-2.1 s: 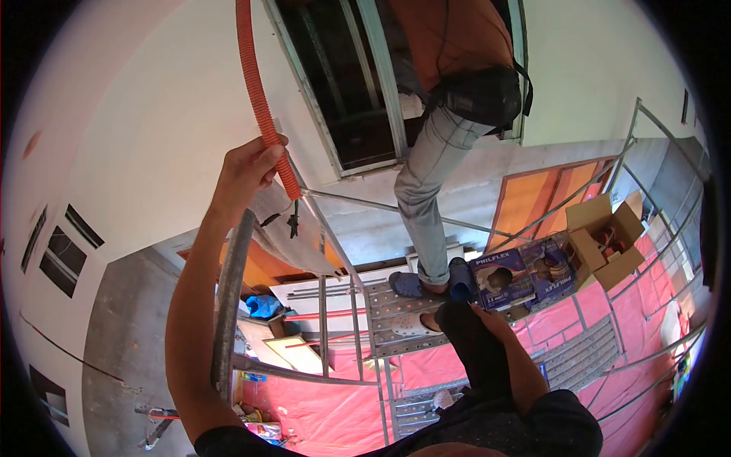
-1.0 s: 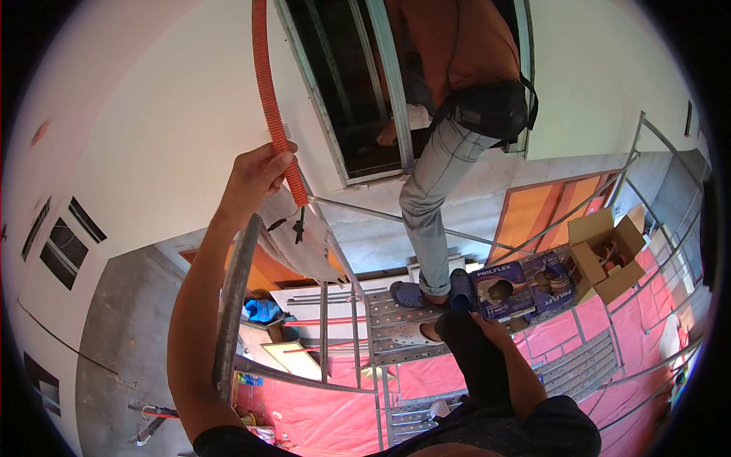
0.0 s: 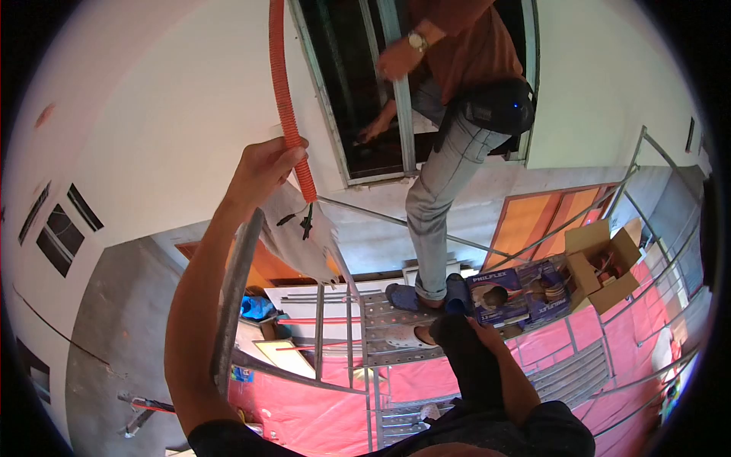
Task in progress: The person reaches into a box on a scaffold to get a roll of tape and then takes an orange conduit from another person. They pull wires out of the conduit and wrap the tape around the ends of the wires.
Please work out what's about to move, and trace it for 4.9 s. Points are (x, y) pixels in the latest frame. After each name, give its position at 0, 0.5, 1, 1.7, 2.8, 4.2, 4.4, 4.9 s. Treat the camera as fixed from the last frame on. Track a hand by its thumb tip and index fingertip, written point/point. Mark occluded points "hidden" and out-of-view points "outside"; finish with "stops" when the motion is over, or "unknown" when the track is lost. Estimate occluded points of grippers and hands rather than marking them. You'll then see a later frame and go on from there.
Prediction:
orange corrugated conduit with wires: (283, 99) (286, 95) (283, 97) (283, 96) (291, 126) (284, 101) stops
right hand: (471, 319)/(475, 331) (452, 320)/(464, 313) stops

